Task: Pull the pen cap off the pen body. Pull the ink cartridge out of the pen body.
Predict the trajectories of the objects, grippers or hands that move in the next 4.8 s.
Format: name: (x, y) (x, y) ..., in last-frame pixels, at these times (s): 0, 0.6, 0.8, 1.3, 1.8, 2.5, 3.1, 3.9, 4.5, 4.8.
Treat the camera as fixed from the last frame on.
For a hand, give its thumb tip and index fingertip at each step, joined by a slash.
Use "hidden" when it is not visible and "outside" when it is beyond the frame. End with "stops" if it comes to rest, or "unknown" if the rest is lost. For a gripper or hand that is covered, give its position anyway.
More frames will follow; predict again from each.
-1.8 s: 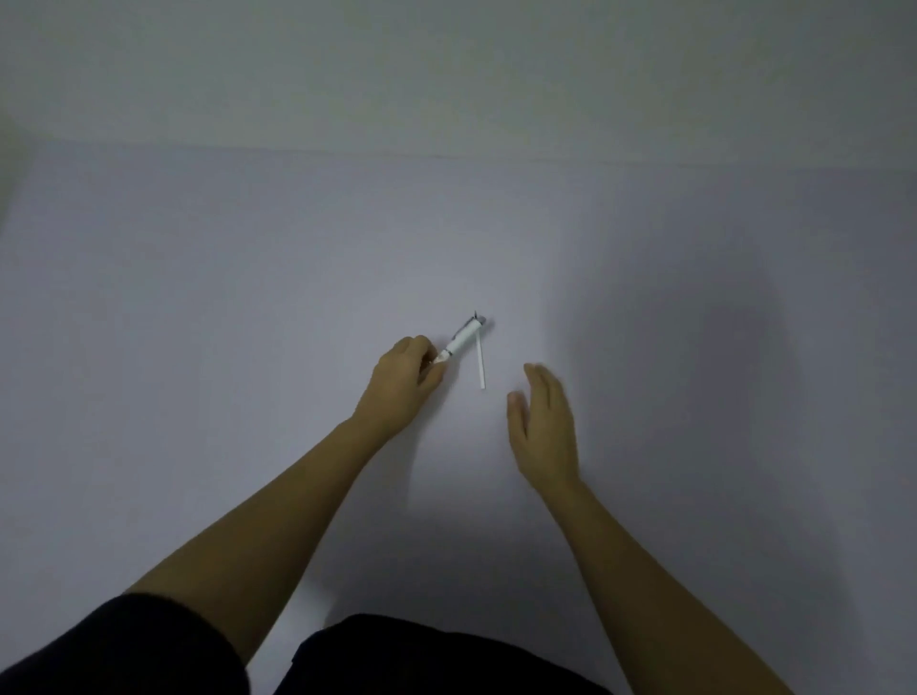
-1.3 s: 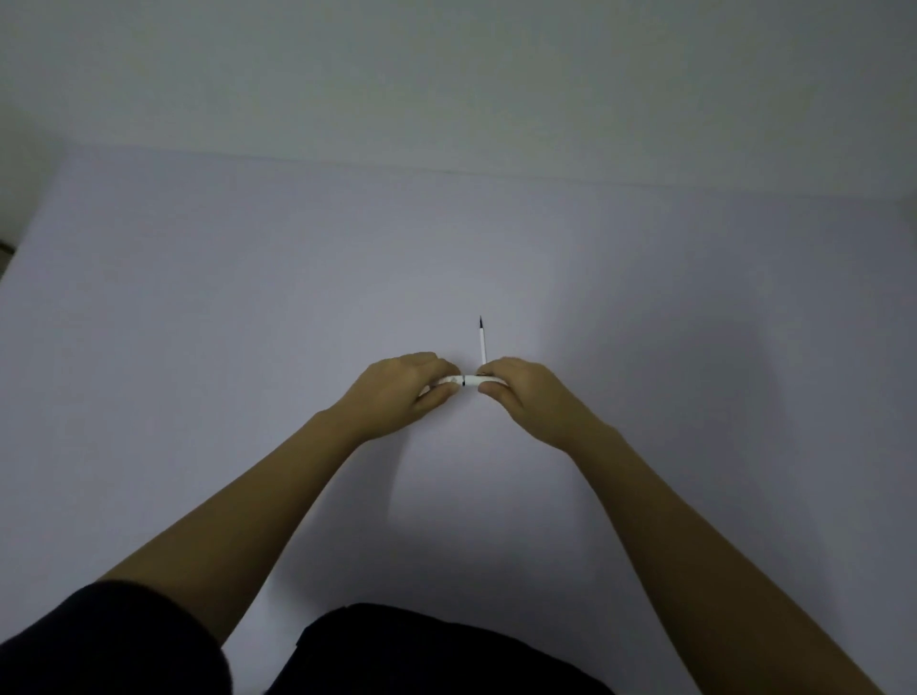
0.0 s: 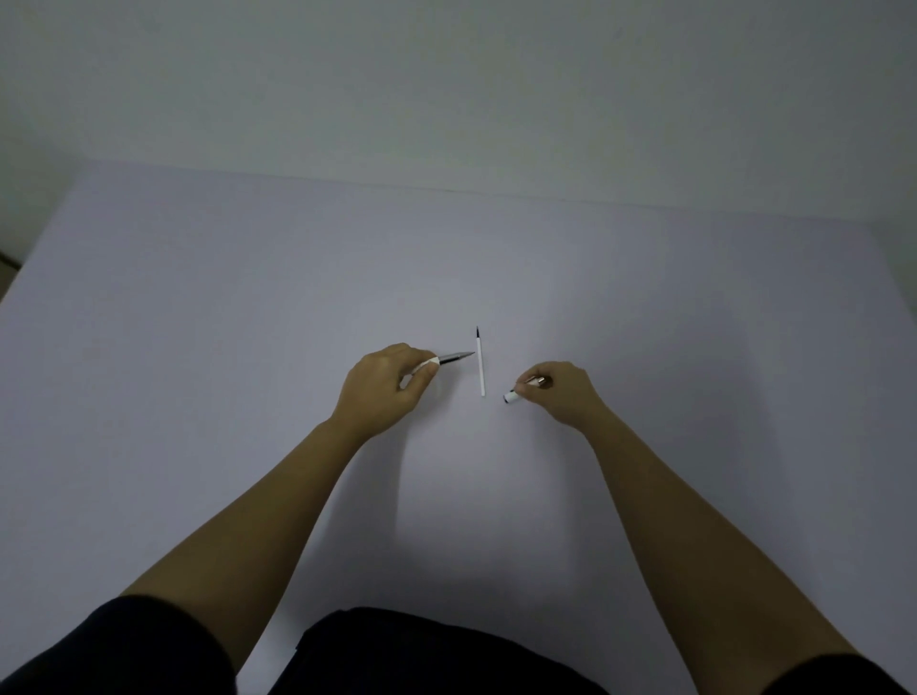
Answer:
white pen barrel: (420, 368) (418, 360) (418, 359) (447, 355) (452, 353) (446, 349) (450, 344) (441, 340) stops
silver pen tip section: (456, 357) (453, 349) (454, 347) (477, 355) (479, 352) (479, 348) (491, 342) (480, 336) stops
left hand: (432, 362)/(435, 360) (429, 354)/(433, 356) (429, 353)/(435, 353) (448, 358)/(446, 358) (452, 352)/(445, 360) (445, 348)/(440, 356) (449, 345)/(446, 350) (442, 341)/(438, 348) (438, 338)/(442, 342) (439, 341)/(457, 329)
right hand: (518, 388)/(517, 388) (517, 393)/(527, 376) (529, 367)/(534, 354) (479, 346)/(479, 367) (478, 357)/(474, 355) (483, 346)/(479, 346) (476, 344)/(477, 332) (479, 329)/(479, 326) (486, 339)/(483, 328) (478, 321)/(479, 333)

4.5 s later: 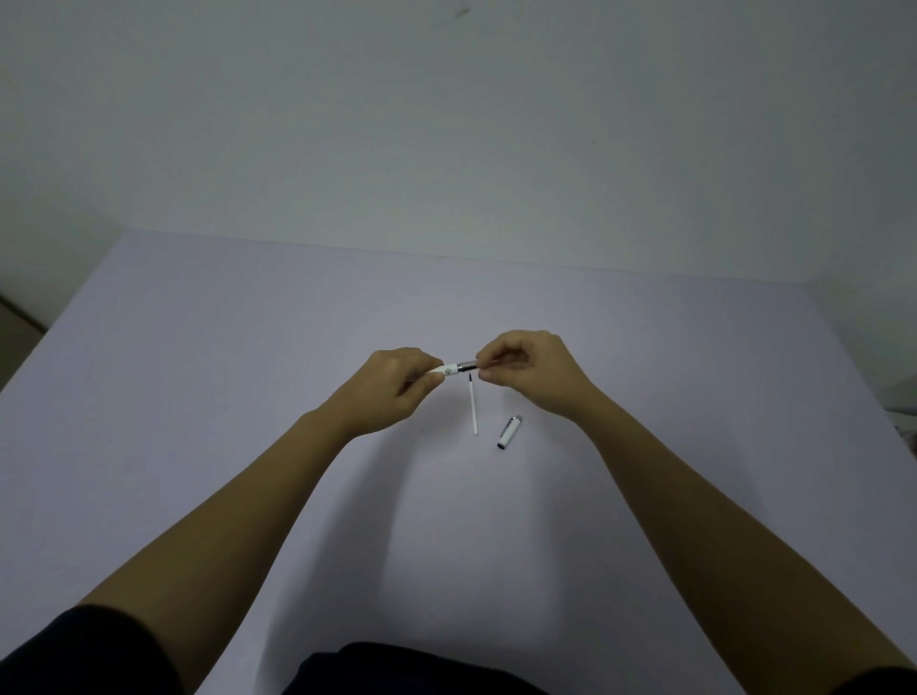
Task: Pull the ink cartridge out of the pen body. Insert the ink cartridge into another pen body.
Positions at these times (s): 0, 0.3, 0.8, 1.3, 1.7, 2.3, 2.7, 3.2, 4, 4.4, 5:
white pen barrel: (440, 370) (442, 370) (426, 371) (411, 377) (408, 375) (409, 378) (435, 366) (425, 382) (407, 354) (413, 358) (400, 355)
silver pen tip section: (474, 364) (473, 366) (491, 354) (529, 392) (528, 447) (519, 439) stops
clear ink cartridge with dark and yellow bands: hidden hidden (456, 364) (442, 364) (434, 364) (437, 367) (461, 352) (502, 339) (493, 398) hidden hidden
white ink cartridge with black tip: (473, 403) (473, 403) (473, 403) (473, 403) (473, 403) (473, 403) (473, 403) (473, 403) (473, 403) (470, 413) (440, 369)
left hand: (439, 371)/(441, 375) (440, 373)/(455, 363) (447, 370)/(451, 371) (429, 372)/(434, 379) (423, 371)/(427, 378) (425, 374)/(430, 380) (451, 359)/(454, 365) (437, 377)/(440, 384) (420, 349)/(422, 356) (427, 353)/(429, 359) (407, 352)/(412, 352)
right hand: (480, 371)/(477, 360) (472, 355)/(474, 366) (487, 355)/(486, 343) (524, 390)/(532, 385) (522, 440)/(535, 439) (535, 423)/(542, 429) (477, 349)/(472, 348) (513, 316)/(510, 323) (486, 366)/(495, 378) (462, 379)/(470, 379) (456, 343)/(457, 345)

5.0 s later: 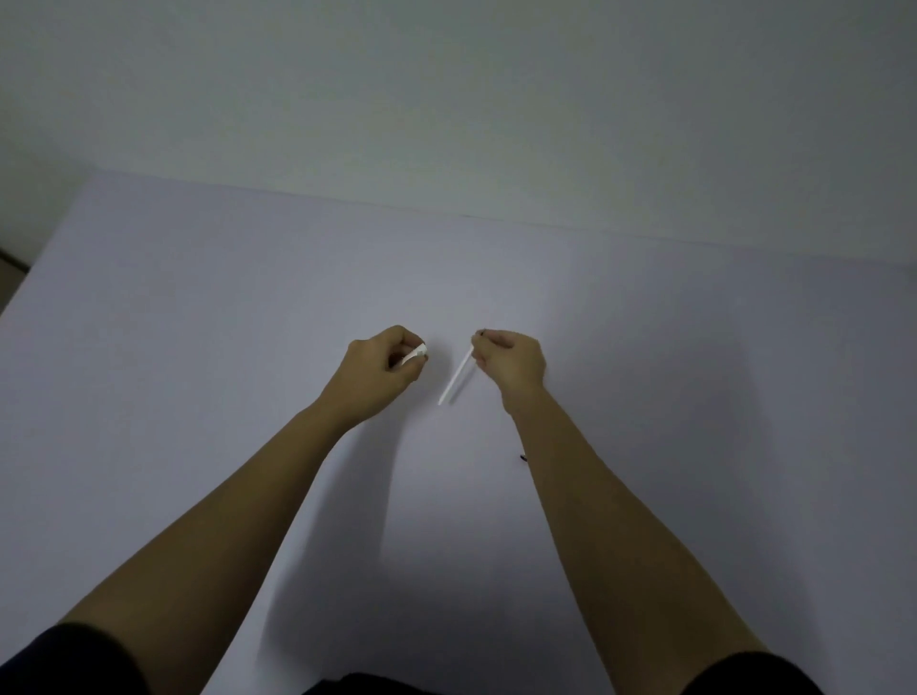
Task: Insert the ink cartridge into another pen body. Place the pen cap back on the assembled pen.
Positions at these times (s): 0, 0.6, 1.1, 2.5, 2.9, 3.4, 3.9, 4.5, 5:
white pen barrel: (410, 357) (453, 357) (456, 363) (460, 348) (459, 368) (454, 361) (466, 359) (469, 364) (476, 360)
silver pen tip section: (546, 453) (546, 453) (546, 453) (551, 457) (564, 349) (550, 342) (520, 355) (516, 366) (517, 364)
white ink cartridge with black tip: (458, 371) (524, 343) (537, 347) (494, 342) (497, 367) (493, 361) hidden hidden hidden
left hand: (419, 355)/(425, 352) (464, 359)/(477, 356) (465, 366)/(482, 363) (462, 353)/(472, 357) (464, 373)/(472, 377) (459, 365)/(467, 370) (468, 361)/(478, 364) (471, 370)/(482, 368) (477, 364)/(490, 356)
right hand: (479, 337)/(479, 337) (571, 324)/(568, 320) (586, 323)/(586, 320) (556, 441)/(565, 437) (579, 344)/(580, 339) (569, 331)/(571, 324) (537, 342)/(539, 334) (522, 344)/(524, 351) (520, 351)/(532, 313)

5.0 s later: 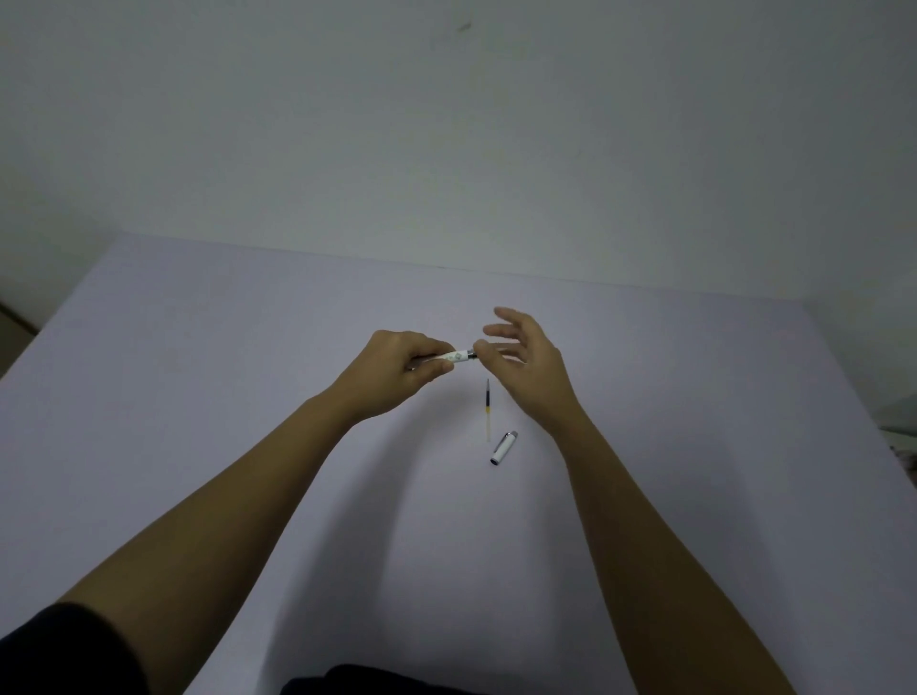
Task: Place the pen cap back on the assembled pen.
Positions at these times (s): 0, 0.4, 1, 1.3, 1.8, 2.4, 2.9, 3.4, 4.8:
silver pen tip section: (477, 353) (485, 346) (479, 355) (477, 352) (488, 352) (490, 351) (479, 349) (478, 347) (496, 340)
right hand: (479, 346)/(488, 320) (476, 350)/(482, 340) (477, 351)/(478, 341) (479, 348)/(478, 350) (482, 351)/(478, 350) (482, 355)/(479, 344) (482, 342)/(478, 345) (481, 342)/(477, 340) (489, 340)/(483, 331)

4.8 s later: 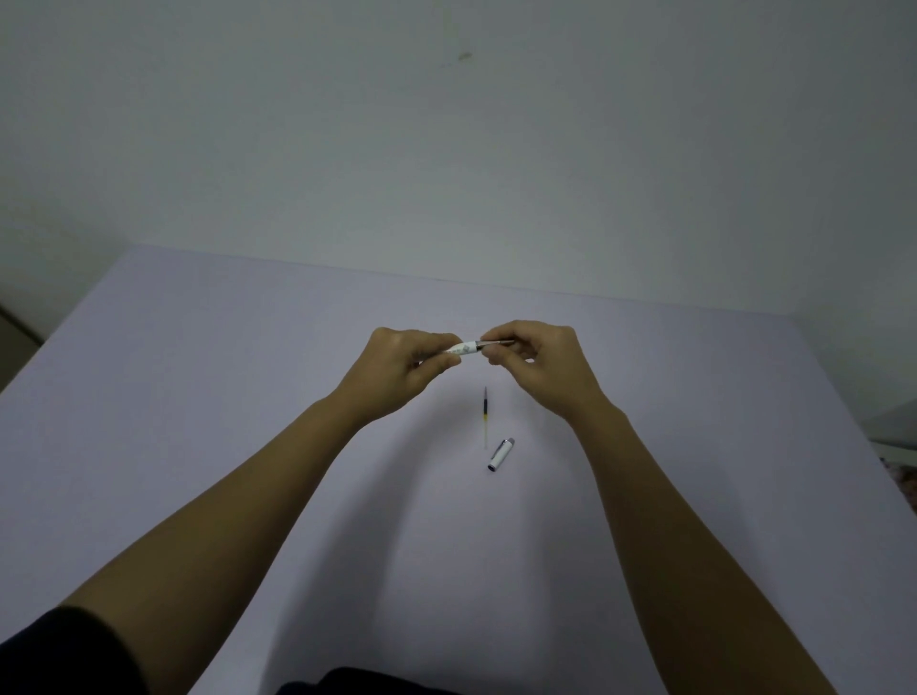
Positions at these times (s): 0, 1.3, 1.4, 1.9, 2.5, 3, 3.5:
white pen barrel: (454, 350) (422, 354) (427, 355) (436, 350) (430, 343) (437, 344) (438, 405)
white pen cap with clip: (500, 454) (504, 423) (508, 405) (507, 315) (511, 321) (482, 327) (455, 378)
silver pen tip section: (494, 344) (460, 344) (464, 345) (473, 342) (467, 334) hidden hidden
left hand: (454, 352)/(461, 345) (425, 355)/(431, 356) (430, 357)/(436, 358) (436, 354)/(442, 356) (431, 344)/(437, 346) (438, 344)/(445, 343) (442, 408)/(425, 430)
right hand: (487, 346)/(481, 337) (499, 414)/(502, 428) (504, 391)/(502, 401) (510, 310)/(503, 311) (514, 314)/(507, 317) (481, 324)/(476, 326) (504, 378)/(498, 382)

